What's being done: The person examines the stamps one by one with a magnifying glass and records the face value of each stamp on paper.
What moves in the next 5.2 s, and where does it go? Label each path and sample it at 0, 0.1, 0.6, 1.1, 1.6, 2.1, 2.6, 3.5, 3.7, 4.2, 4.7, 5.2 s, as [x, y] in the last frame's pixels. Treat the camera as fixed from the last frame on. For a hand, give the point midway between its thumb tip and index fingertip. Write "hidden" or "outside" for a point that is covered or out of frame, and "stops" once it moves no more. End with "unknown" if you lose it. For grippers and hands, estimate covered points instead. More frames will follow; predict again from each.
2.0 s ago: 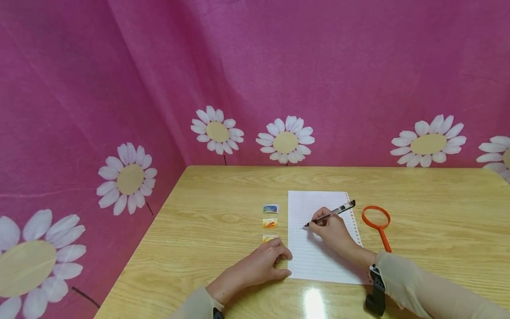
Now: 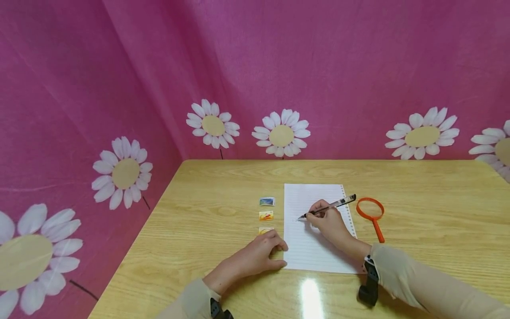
black and clear pen: [328, 207] [329, 207] [330, 209] [331, 208] [334, 208] [347, 209] [359, 208] [389, 208] [399, 208] [418, 210] [438, 213] [458, 216]
right hand: [310, 212] [310, 212] [310, 212] [311, 211] [314, 210] [325, 210] [335, 208] [360, 205] [367, 204] [383, 204] [400, 206] [416, 207]

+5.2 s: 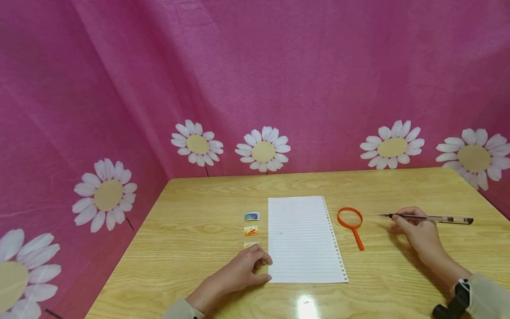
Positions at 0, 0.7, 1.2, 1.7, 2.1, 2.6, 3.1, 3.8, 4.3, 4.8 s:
black and clear pen: [426, 218] [427, 219] [425, 217] [429, 219] [421, 223] [399, 227] [385, 227] [374, 236] [385, 249] [382, 257]
left hand: [274, 267] [273, 267] [273, 267] [273, 267] [273, 267] [273, 267] [274, 266] [273, 266] [273, 265] [257, 238]
right hand: [390, 212] [391, 208] [389, 208] [396, 206] [395, 207] [401, 205] [383, 204] [367, 213] stops

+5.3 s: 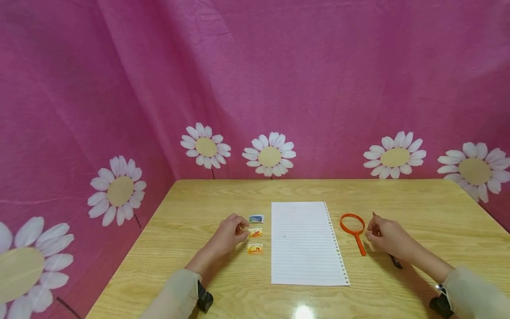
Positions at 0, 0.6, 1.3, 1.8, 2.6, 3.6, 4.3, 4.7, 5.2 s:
orange magnifying glass: [355, 233] [355, 233] [354, 232] [355, 231] [355, 229] [348, 227] [339, 227] [332, 227] [323, 229]
right hand: [365, 231] [361, 242] [357, 245] [361, 243] [368, 239] [364, 237] [354, 236] [347, 236] [339, 235]

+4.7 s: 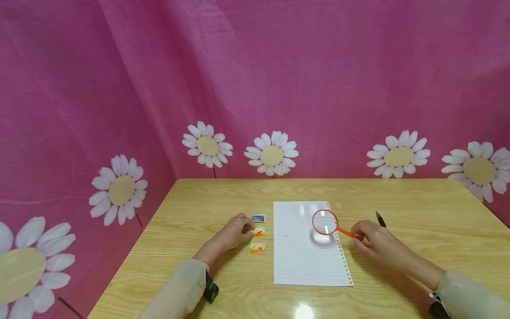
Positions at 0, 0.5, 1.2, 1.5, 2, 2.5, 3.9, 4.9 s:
orange magnifying glass: [335, 227] [326, 229] [313, 229] [307, 230] [298, 231] [289, 231] [277, 233] [276, 234]
right hand: [350, 236] [342, 235] [329, 235] [322, 233] [313, 233] [305, 234] [294, 235] [294, 236]

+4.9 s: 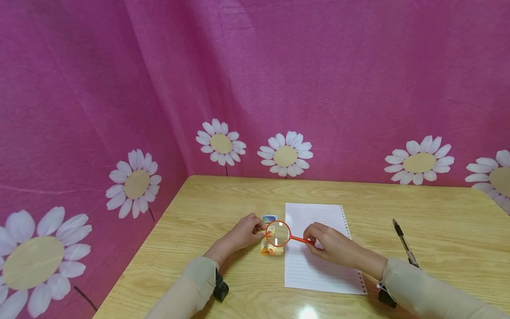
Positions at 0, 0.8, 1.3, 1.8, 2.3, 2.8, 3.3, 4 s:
orange magnifying glass: [288, 237] [290, 238] [297, 237] [308, 237] [317, 238] [326, 237] [336, 239] [357, 241]
right hand: [307, 239] [308, 240] [314, 240] [327, 241] [335, 242] [343, 243] [352, 245] [371, 249]

